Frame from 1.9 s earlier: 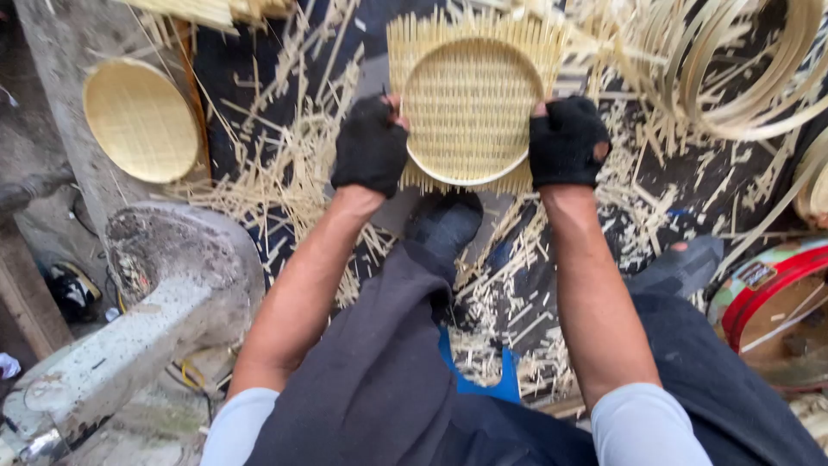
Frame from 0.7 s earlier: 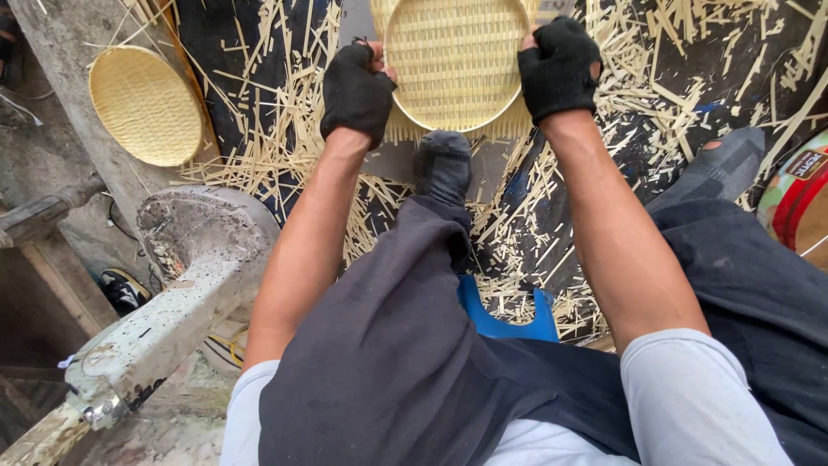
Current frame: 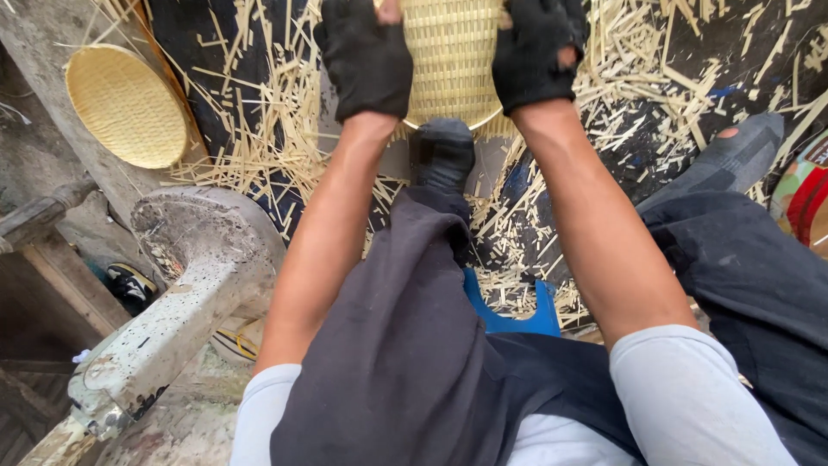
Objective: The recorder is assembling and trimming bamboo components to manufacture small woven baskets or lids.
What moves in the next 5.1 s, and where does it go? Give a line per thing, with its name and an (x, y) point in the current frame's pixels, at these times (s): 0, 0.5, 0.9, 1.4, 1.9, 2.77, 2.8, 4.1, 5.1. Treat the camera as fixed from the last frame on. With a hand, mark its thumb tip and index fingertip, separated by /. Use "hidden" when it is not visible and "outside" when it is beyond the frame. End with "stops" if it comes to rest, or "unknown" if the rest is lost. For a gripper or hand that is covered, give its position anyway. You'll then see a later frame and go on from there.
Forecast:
round woven bamboo tray with hoop rim: (453, 54) (448, 51) (450, 56) (435, 67) (437, 57) (441, 67) stops
left hand: outside outside/(374, 19) (386, 3)/(377, 32) (399, 16)/outside outside outside outside (367, 31)/(379, 46) outside
right hand: (507, 16)/outside outside outside/(520, 6) (451, 13)/outside outside outside outside outside (451, 72)/(497, 10)

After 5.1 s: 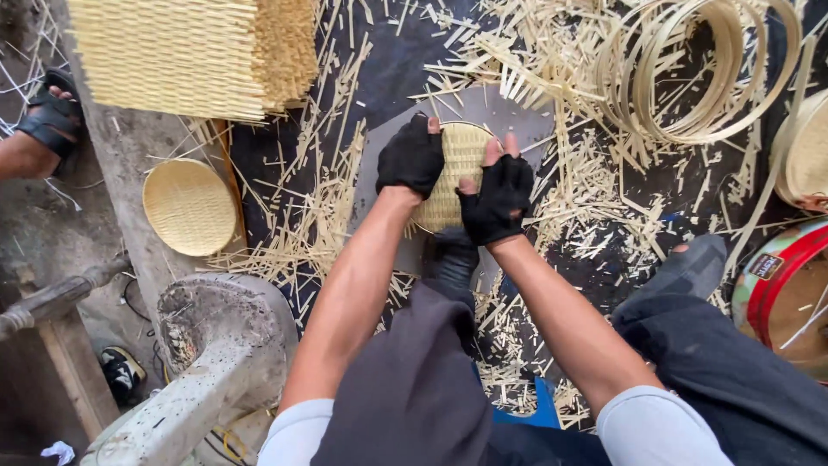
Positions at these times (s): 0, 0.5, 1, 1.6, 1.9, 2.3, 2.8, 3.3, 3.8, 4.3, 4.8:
round woven bamboo tray with hoop rim: (455, 175) (440, 163) (464, 170) (467, 155) (473, 140) (469, 152) (470, 162) (411, 204) hidden hidden hidden
round wooden mold with block handle: hidden hidden (465, 170) (465, 157) (469, 145) (466, 156) (468, 167) (416, 204) hidden hidden hidden
large metal scissors: hidden hidden hidden hidden hidden hidden hidden hidden hidden (660, 298) (632, 260)
left hand: (433, 118)/(427, 126) (393, 119)/(399, 135) (420, 204)/(386, 157) (422, 199)/(392, 154) stops
right hand: (462, 179)/(498, 140) (557, 161)/(548, 151) (453, 197)/(477, 147) (459, 179)/(452, 151) (459, 173)/(458, 149) (457, 185)/(457, 158) (458, 184)/(457, 159) (424, 230)/(460, 175) (824, 235)/outside (614, 323)/(637, 314) (650, 348)/(668, 343)

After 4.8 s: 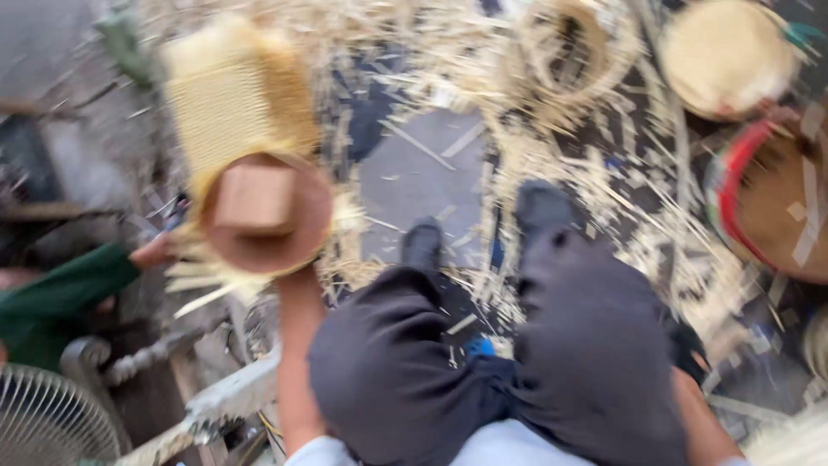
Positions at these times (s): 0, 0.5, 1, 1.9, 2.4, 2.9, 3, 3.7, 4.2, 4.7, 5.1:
large metal scissors: (556, 213) (499, 182) (442, 150) (435, 136) (437, 140) (437, 139) (435, 137) (449, 146) (441, 149) stops
right hand: (634, 302)/(660, 295) (669, 235)/(682, 206) (464, 161)/(469, 134) (450, 147)/(455, 120) (452, 155)/(460, 129) (452, 148)/(459, 129) (453, 147)/(457, 124) (470, 158)/(482, 143) (470, 151)/(473, 143) (468, 165)/(483, 144) (459, 161)/(471, 145)

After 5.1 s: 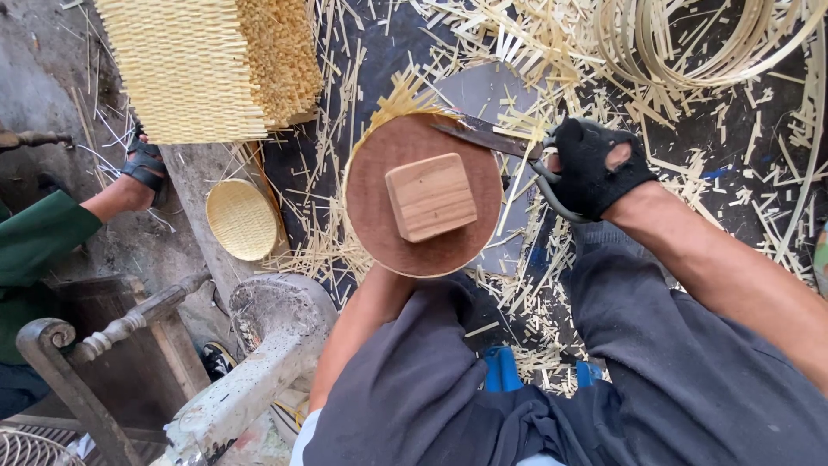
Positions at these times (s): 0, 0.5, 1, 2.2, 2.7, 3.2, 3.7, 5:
round woven bamboo tray with hoop rim: hidden hidden (411, 192) (398, 190) (421, 201) (413, 203) (442, 220) (517, 170)
round wooden mold with block handle: hidden hidden (412, 192) (399, 190) (423, 201) (414, 203) (444, 221) (517, 202)
large metal scissors: (524, 148) (523, 147) (530, 142) (542, 146) (534, 145) (550, 146) (524, 146) (649, 180)
right hand: (546, 170)/(566, 149) (549, 162)/(562, 133) (554, 166)/(575, 153) (575, 163)/(590, 165) (556, 166)/(570, 131) (578, 160)/(597, 163) (561, 158)/(572, 141) (536, 174)/(527, 158)

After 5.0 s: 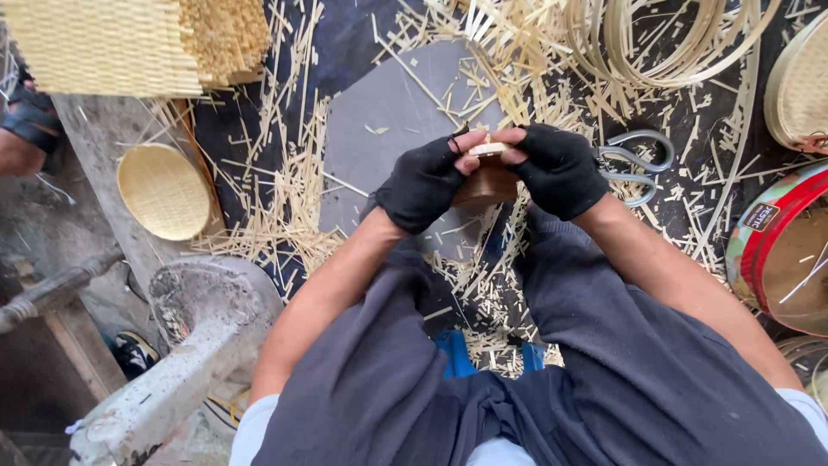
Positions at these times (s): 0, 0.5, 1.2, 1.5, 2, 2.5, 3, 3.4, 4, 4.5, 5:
round woven bamboo tray with hoop rim: (488, 150) (480, 146) (490, 154) (483, 149) (498, 151) (490, 130) (501, 153) (494, 153) (504, 146) (474, 144) (501, 150)
round wooden mold with block handle: (486, 184) (479, 159) (488, 198) (483, 162) (499, 194) (491, 137) (500, 196) (492, 172) (500, 190) (472, 147) (501, 153)
left hand: (474, 162)/(480, 132) (428, 150)/(431, 132) (477, 157)/(486, 141) (421, 135)/(431, 126) (471, 159)/(480, 141) (417, 139)/(425, 119) (477, 158)/(486, 143) (438, 147)/(448, 133) (475, 155)/(482, 140) (400, 129)/(413, 114) (421, 142)/(443, 118)
right hand: (507, 155)/(499, 137) (550, 139)/(537, 110) (499, 156)/(492, 148) (556, 124)/(541, 108) (530, 148)/(523, 142) (584, 115)/(554, 99) (529, 147)/(519, 142) (564, 122)/(545, 108) (540, 153)/(527, 143) (563, 142)/(545, 128) (570, 135)/(559, 138)

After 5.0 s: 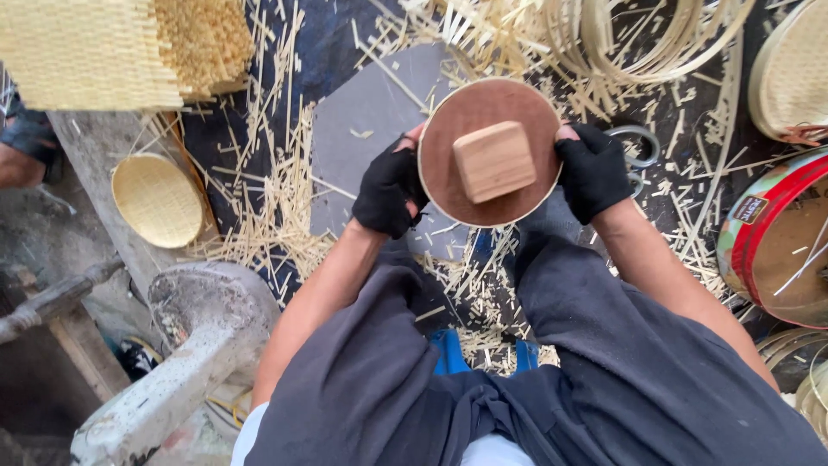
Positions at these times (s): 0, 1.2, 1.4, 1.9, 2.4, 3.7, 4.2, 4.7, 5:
round woven bamboo tray with hoop rim: (492, 151) (499, 187) (500, 187) (427, 234) (50, 309) (97, 250) (32, 290) stops
round wooden mold with block handle: (492, 154) (489, 178) (488, 175) (544, 173) (482, 170) (482, 157) (469, 161) (451, 162) (451, 165)
square woven bamboo sheet: (83, 52) (83, 52) (83, 52) (83, 52) (83, 52) (83, 52) (83, 52) outside outside
left hand: (411, 144)/(433, 120) (459, 161)/(466, 149) (458, 162)/(464, 150) (402, 186)/(403, 174) (173, 278)/(163, 275) (192, 254)/(192, 253) (138, 235)/(138, 232) (67, 129)/(90, 130) outside/(29, 90)
right hand: (560, 136)/(550, 138) (469, 212)/(510, 162) (473, 214)/(511, 163) (537, 203)/(572, 167) (519, 209)/(513, 169) (519, 192)/(522, 165) (509, 193)/(506, 166) (500, 195)/(493, 155) (504, 196)/(499, 154)

